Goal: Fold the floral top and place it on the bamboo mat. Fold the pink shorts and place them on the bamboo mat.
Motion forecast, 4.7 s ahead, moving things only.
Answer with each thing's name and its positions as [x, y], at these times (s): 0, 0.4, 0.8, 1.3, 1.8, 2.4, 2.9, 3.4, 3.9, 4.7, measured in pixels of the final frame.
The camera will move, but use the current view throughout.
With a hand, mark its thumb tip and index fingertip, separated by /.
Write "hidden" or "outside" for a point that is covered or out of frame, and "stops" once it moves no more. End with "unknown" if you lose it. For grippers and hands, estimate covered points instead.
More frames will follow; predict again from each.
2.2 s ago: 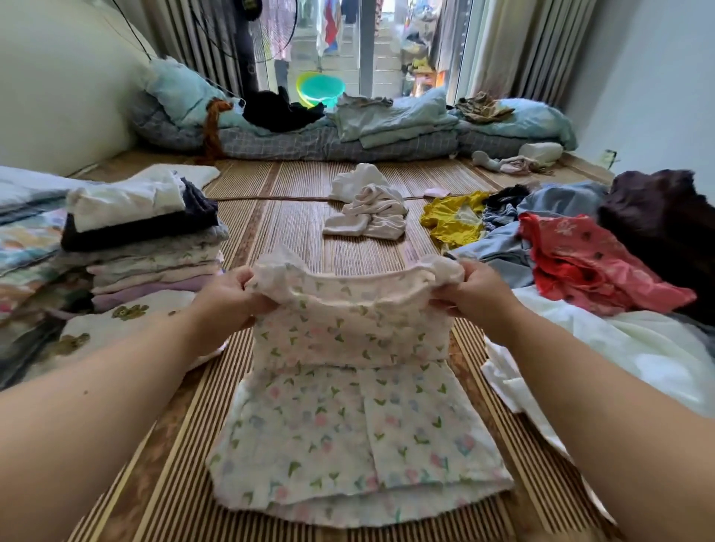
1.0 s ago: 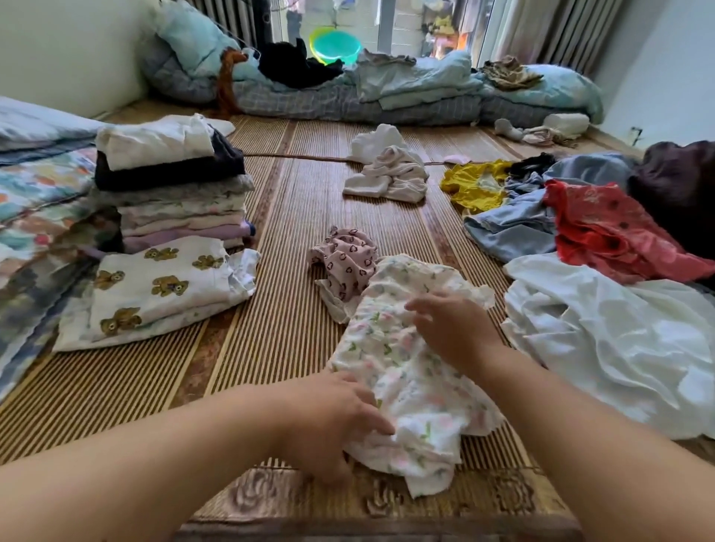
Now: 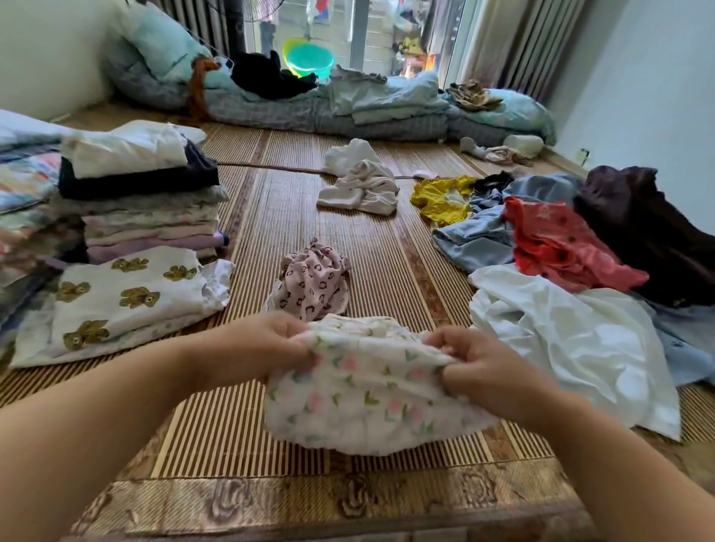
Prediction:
white floral top: [369, 386] [364, 366] [369, 367] [363, 386] [253, 331] [128, 289] [112, 282] stops
pink leopard-print shorts: [313, 282] [313, 282] [313, 282] [313, 282] [313, 282] [313, 282] [313, 282] [359, 330] [333, 397] [327, 379]
left hand: [319, 362]/[312, 374] [344, 341]/[335, 297] [342, 358]/[304, 293] [327, 387]/[335, 332] [220, 340]/[232, 275] [83, 300]/[73, 272] [240, 293]/[244, 253] [334, 309]/[353, 303] [336, 351]/[324, 355] [348, 288]/[346, 288]
right hand: [441, 384]/[416, 365] [382, 325]/[396, 307] [418, 322]/[426, 310] [379, 354]/[414, 352] [303, 300]/[306, 299] [165, 264]/[160, 251] [279, 281]/[282, 239] [367, 346]/[369, 283] [356, 337]/[363, 336] [338, 294]/[339, 287]

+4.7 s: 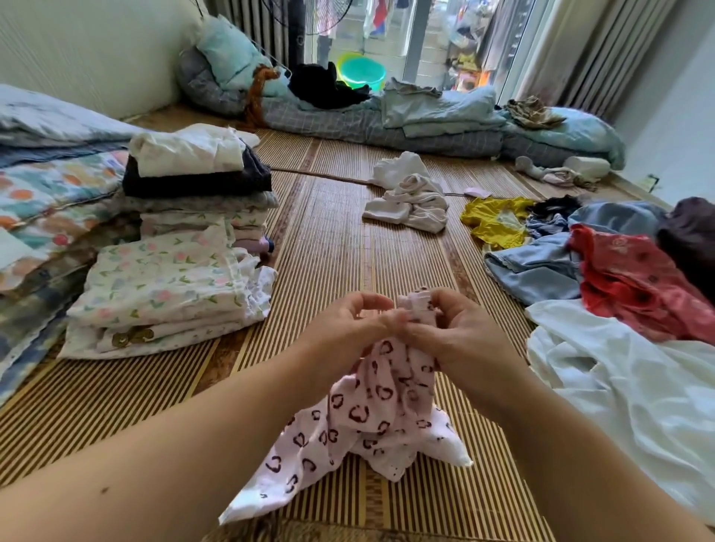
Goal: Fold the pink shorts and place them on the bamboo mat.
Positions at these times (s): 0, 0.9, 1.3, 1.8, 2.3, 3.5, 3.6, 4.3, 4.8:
pink leopard-print shorts: [369, 413] [429, 313] [475, 328] [409, 382] [432, 337] [533, 379] [537, 385] [443, 384] [398, 237]
left hand: [407, 318]/[400, 315] [332, 131]/[343, 137] [369, 158]/[378, 121] [308, 183]/[299, 218] [358, 144]/[361, 130] [539, 123]/[545, 155] [545, 114]/[549, 152] [465, 212]/[457, 194] [406, 118]/[401, 117]
right hand: [395, 323]/[396, 315] [588, 134]/[591, 157] [640, 169]/[618, 129] [612, 248]/[650, 284] [590, 162]/[610, 164] [635, 78]/[639, 27] [632, 97]/[643, 92] [517, 201]/[523, 169] [439, 161]/[437, 144]

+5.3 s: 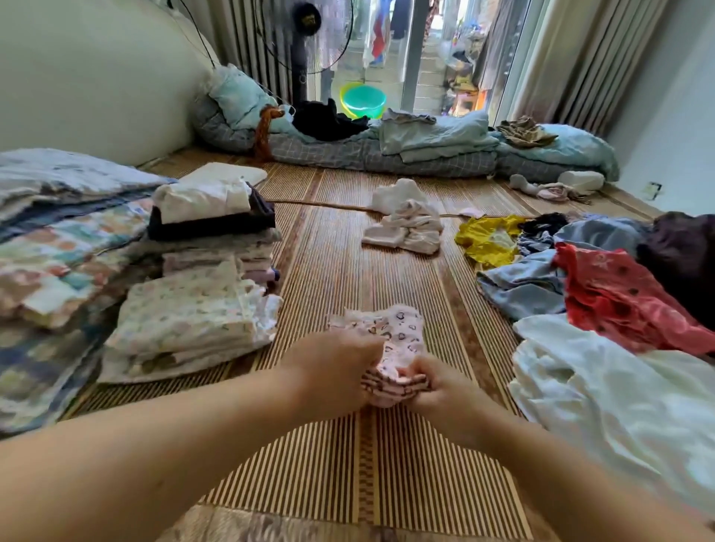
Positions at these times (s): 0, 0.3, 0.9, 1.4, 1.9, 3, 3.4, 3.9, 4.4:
pink leopard-print shorts: [391, 349] [374, 409] [376, 375] [374, 379] [372, 354] [178, 281] [180, 305] [161, 294] hidden
left hand: [378, 373]/[372, 367] [365, 494]/[370, 466] [355, 363]/[316, 349] [352, 371]/[328, 353] [350, 334]/[377, 331] [156, 283]/[177, 248] [167, 319]/[171, 298] [295, 324]/[300, 281] [594, 399]/[607, 354]
right hand: [402, 396]/[401, 389] [413, 494]/[407, 482] [392, 354]/[417, 366] [389, 349]/[399, 335] [388, 309]/[401, 282] [234, 269]/[219, 259] [218, 301]/[208, 281] [313, 330]/[310, 293] [591, 380]/[587, 347]

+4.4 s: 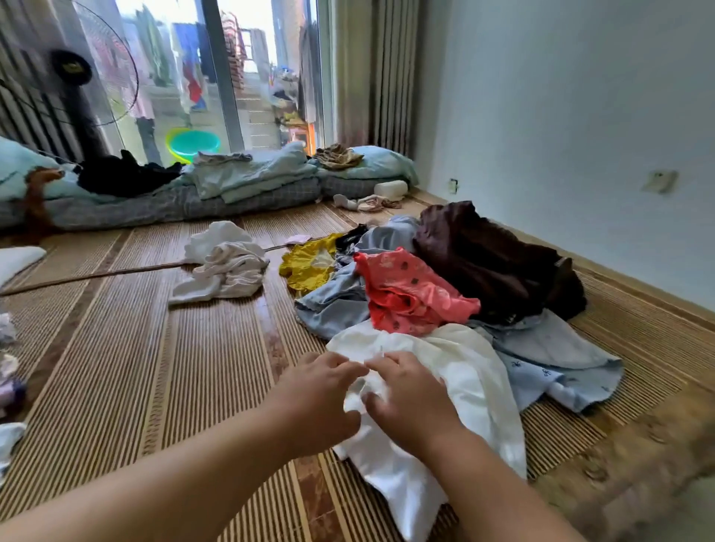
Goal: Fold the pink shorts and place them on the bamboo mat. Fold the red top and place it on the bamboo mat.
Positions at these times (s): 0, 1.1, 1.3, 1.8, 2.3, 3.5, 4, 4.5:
red patterned top: [408, 293] [431, 302] [337, 322] [226, 355] [257, 362] [257, 362] [238, 376] [221, 374]
cream garment with yellow collar: [311, 264] [311, 264] [311, 264] [311, 264] [311, 259] [266, 201] [262, 242] [258, 282]
left hand: [363, 408]/[373, 356] [426, 313]/[414, 306] [329, 293]/[332, 280] [219, 309]/[208, 309] [266, 303]/[264, 288] [167, 143]/[172, 126] [222, 314]/[205, 296] [173, 337]/[166, 339]
right hand: [362, 388]/[360, 354] [392, 322]/[411, 303] [317, 342]/[333, 295] [266, 310]/[281, 285] [313, 280]/[316, 273] [300, 145]/[304, 143] unknown

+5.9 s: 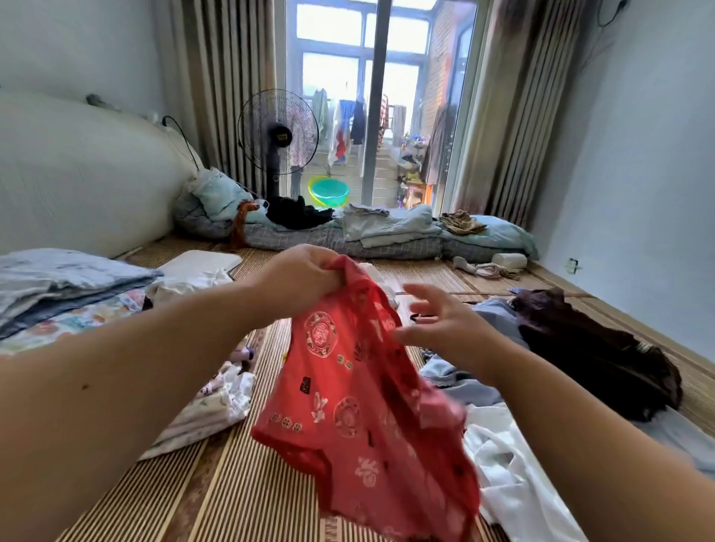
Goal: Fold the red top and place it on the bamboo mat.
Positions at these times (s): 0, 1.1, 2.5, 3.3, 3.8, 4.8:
red patterned top: [363, 402] [360, 394] [390, 416] [395, 423] [379, 423] [366, 446]
left hand: [349, 282]/[358, 291] [277, 305]/[268, 303] [293, 307]/[305, 292] [304, 302]/[320, 318] [268, 301]/[297, 294] [392, 281]/[389, 293]
right hand: [387, 337]/[394, 292] [458, 270]/[445, 264] [488, 284]/[475, 269] [497, 294]/[486, 277] [468, 291]/[465, 286] [370, 296]/[369, 296]

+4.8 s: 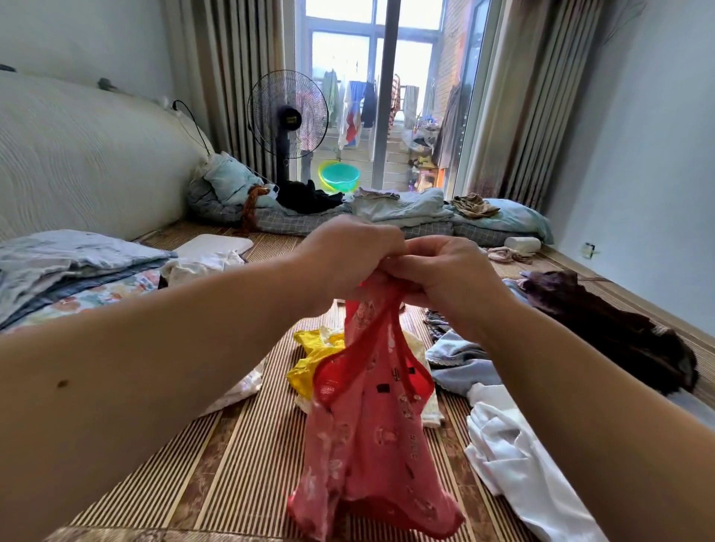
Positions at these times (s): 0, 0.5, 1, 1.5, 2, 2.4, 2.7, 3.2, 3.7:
red patterned top: [374, 419] [382, 355] [399, 351] [369, 391] [373, 432] [381, 438] [380, 447] [365, 474] [365, 428]
left hand: [398, 252]/[396, 265] [373, 286]/[385, 256] [362, 218]/[363, 216] [354, 284]/[353, 282] [357, 414]/[360, 408] [381, 461]/[375, 438] [365, 481]/[383, 453] [339, 474]/[328, 427] [348, 457]/[299, 400]
right hand: [377, 267]/[376, 265] [425, 232]/[392, 211] [435, 216]/[410, 205] [394, 283]/[379, 282] [404, 409]/[386, 408] [399, 408]/[392, 409] [369, 422]/[371, 390] [371, 446]/[390, 440] [349, 391]/[348, 393]

